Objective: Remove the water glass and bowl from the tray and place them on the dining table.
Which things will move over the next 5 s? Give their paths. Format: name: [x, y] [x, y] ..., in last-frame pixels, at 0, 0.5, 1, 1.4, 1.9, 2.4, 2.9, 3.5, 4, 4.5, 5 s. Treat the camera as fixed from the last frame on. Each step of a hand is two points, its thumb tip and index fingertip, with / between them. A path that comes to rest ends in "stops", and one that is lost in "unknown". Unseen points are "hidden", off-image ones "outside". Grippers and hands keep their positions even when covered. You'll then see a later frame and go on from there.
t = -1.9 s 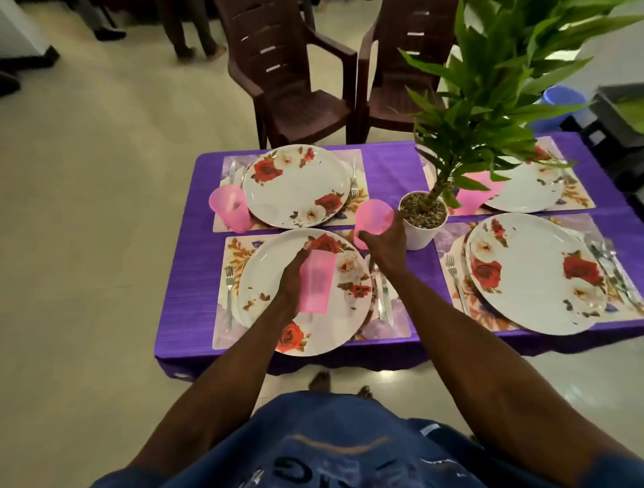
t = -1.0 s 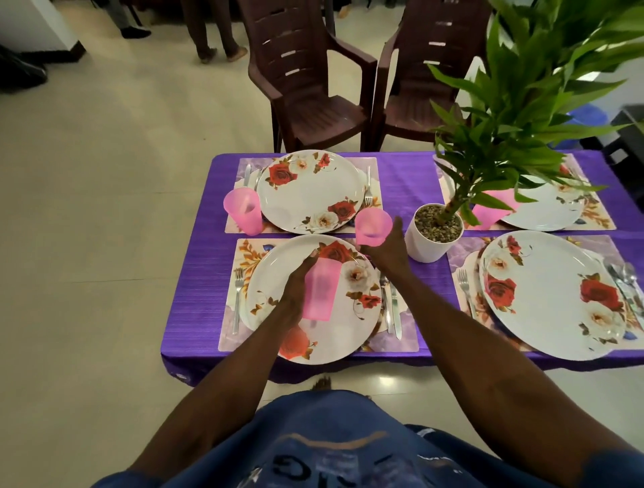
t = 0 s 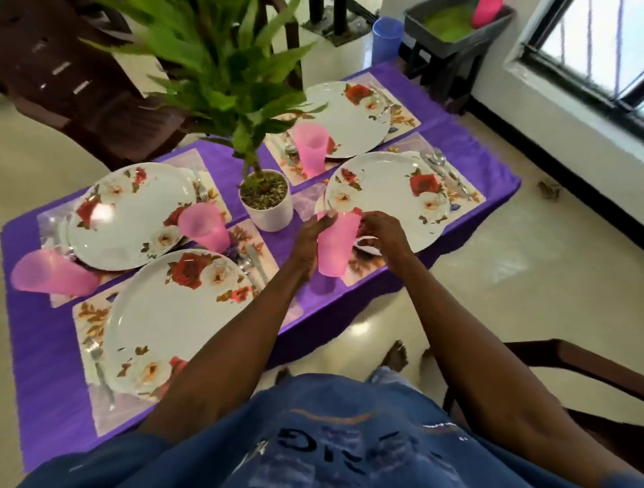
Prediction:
translucent pink plastic glass: [337, 242] [424, 193] [434, 130] [408, 122] [408, 125] [408, 131] stops
left hand: [339, 216]/[340, 216] [437, 172]/[428, 167] [400, 138]/[403, 142] [391, 149]/[396, 152] [391, 156]/[395, 162] [407, 148]/[412, 160] [488, 121]/[490, 135] [581, 132]/[572, 142] [539, 70]/[535, 76] [500, 35]/[497, 39] outside
right hand: [363, 223]/[356, 222] [428, 191]/[429, 169] [434, 128]/[451, 112] [411, 132]/[422, 101] [408, 134]/[419, 105] [440, 147]/[442, 130] [511, 125]/[504, 132] [602, 133]/[595, 140] [574, 66]/[568, 70] [536, 22]/[534, 25] outside

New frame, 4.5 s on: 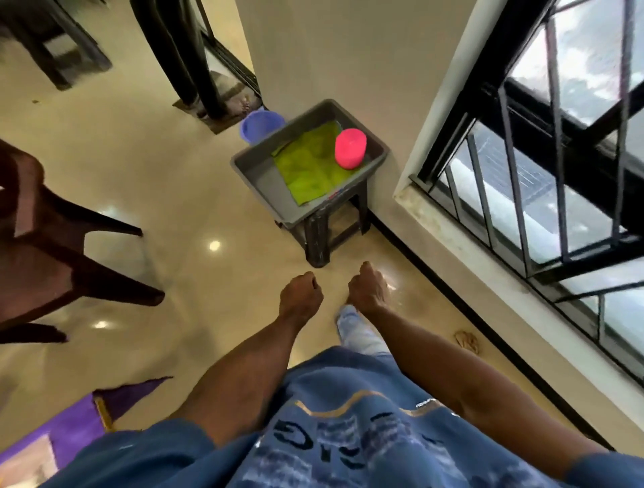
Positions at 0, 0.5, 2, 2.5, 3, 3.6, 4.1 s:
bright pink plastic bowl: [350, 148] [350, 148] [345, 131] [293, 140] [163, 184] outside outside
left hand: [312, 285]/[311, 287] [321, 174]/[320, 179] [342, 135]/[342, 144] [294, 144]/[293, 156] [159, 182]/[162, 189] outside outside
right hand: [359, 280]/[361, 274] [362, 167]/[366, 169] [360, 133]/[364, 143] [309, 113]/[307, 135] [176, 165]/[174, 173] outside outside

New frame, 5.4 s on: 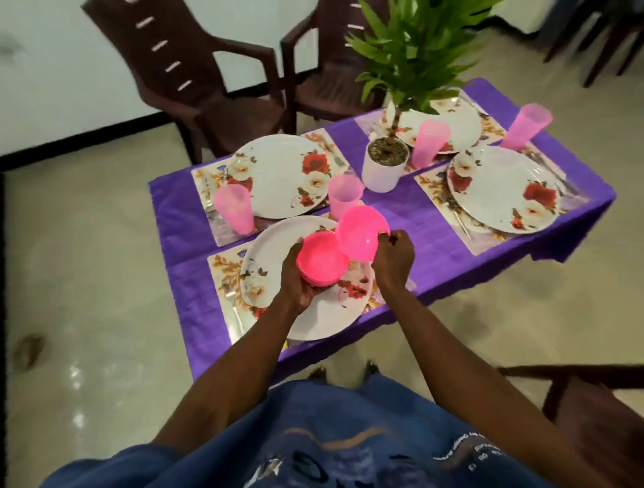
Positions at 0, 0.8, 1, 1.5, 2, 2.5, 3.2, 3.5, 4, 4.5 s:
bright pink plastic bowl: [322, 259] [294, 269] [297, 272] [301, 275] [301, 278] [339, 280] [511, 235] [526, 220] [504, 162] [496, 169]
bright pink plastic bowl: [362, 233] [334, 239] stops
bright pink plastic bowl: hidden hidden hidden hidden hidden hidden hidden [535, 211] [550, 150] [526, 163]
left hand: [305, 241]/[317, 243] [271, 261]/[283, 259] [274, 263]/[285, 262] [279, 264]/[289, 263] [279, 267]/[291, 264] [323, 262]/[335, 264] [496, 216]/[498, 224] [525, 196]/[516, 207] [501, 145]/[482, 156] [491, 156]/[477, 161]
right hand: [386, 234]/[383, 240] [354, 248]/[359, 235] [350, 248]/[357, 233] [354, 246]/[359, 232] [351, 252]/[353, 245] [378, 248]/[377, 252] [530, 228]/[546, 230] [560, 203]/[555, 208] [572, 149]/[568, 155] [544, 166]/[541, 170]

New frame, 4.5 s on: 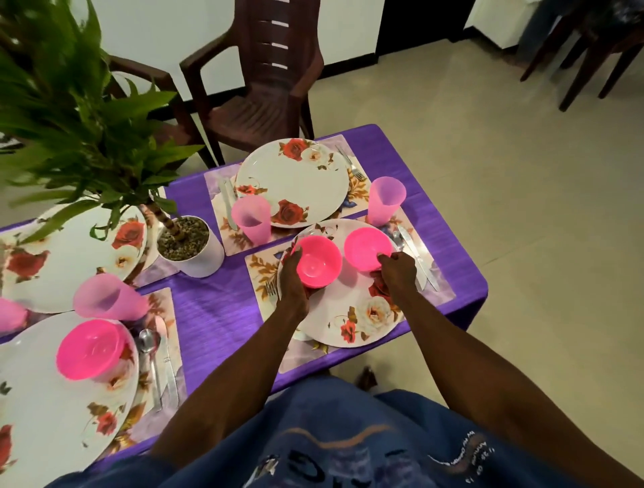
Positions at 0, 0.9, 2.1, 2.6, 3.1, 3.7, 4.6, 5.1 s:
bright pink plastic bowl: [316, 262] [331, 264] [466, 246] [559, 223] [547, 175] [442, 99] [317, 78] [307, 115]
bright pink plastic bowl: hidden hidden hidden hidden hidden hidden [316, 68] [261, 105]
left hand: [304, 249]/[299, 248] [316, 251]/[315, 250] [458, 232]/[459, 232] [552, 204]/[547, 213] [535, 155]/[534, 171] [429, 89]/[432, 98] [307, 64]/[304, 85] unknown
right hand: [381, 258]/[382, 261] [392, 257]/[390, 254] [487, 222]/[484, 230] [591, 199]/[586, 219] [566, 170]/[574, 168] [451, 89]/[454, 89] [308, 60]/[302, 68] [248, 99]/[248, 107]

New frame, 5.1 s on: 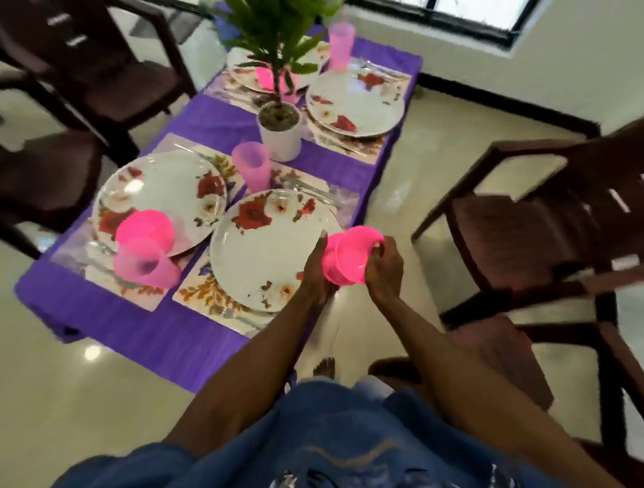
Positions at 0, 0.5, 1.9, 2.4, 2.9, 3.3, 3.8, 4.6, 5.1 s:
bright pink plastic bowl: [320, 308] [275, 241] [266, 249] [267, 248] [322, 198] [363, 162] [396, 105] [368, 83] [363, 91]
bright pink plastic bowl: [360, 253] [303, 208] [280, 199] stops
right hand: [381, 247]/[377, 247] [317, 194]/[312, 192] [300, 207]/[299, 210] [306, 197]/[307, 196] [329, 180]/[327, 188] [376, 130]/[369, 144] [413, 94]/[408, 101] [384, 79]/[384, 89] [382, 79]/[373, 82]

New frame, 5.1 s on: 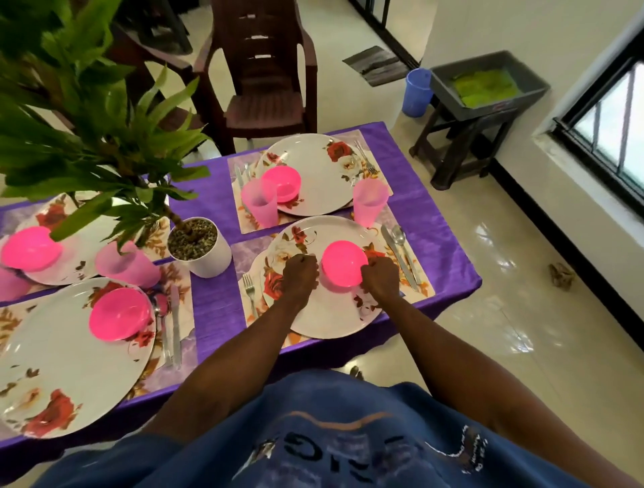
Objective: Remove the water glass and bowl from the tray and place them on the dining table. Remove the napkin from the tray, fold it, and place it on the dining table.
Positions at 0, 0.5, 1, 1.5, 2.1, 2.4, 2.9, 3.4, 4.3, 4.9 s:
bright pink plastic bowl: [344, 264] [353, 241] [355, 238] [354, 237] [354, 237] [354, 237] [354, 237] hidden hidden hidden
left hand: [312, 257]/[318, 264] [311, 259]/[316, 267] [309, 260]/[314, 266] [354, 248]/[353, 262] [527, 217]/[520, 227] [569, 248]/[557, 255] [547, 203]/[538, 208] [489, 124]/[483, 130] [469, 55]/[466, 60] [461, 58]/[462, 60]
right hand: [365, 271]/[362, 264] [370, 248]/[371, 254] [371, 247]/[371, 254] [398, 252]/[392, 258] [553, 232]/[544, 236] [611, 255]/[600, 261] [592, 206]/[585, 214] [530, 114]/[525, 121] [504, 53]/[501, 59] [486, 64]/[483, 70]

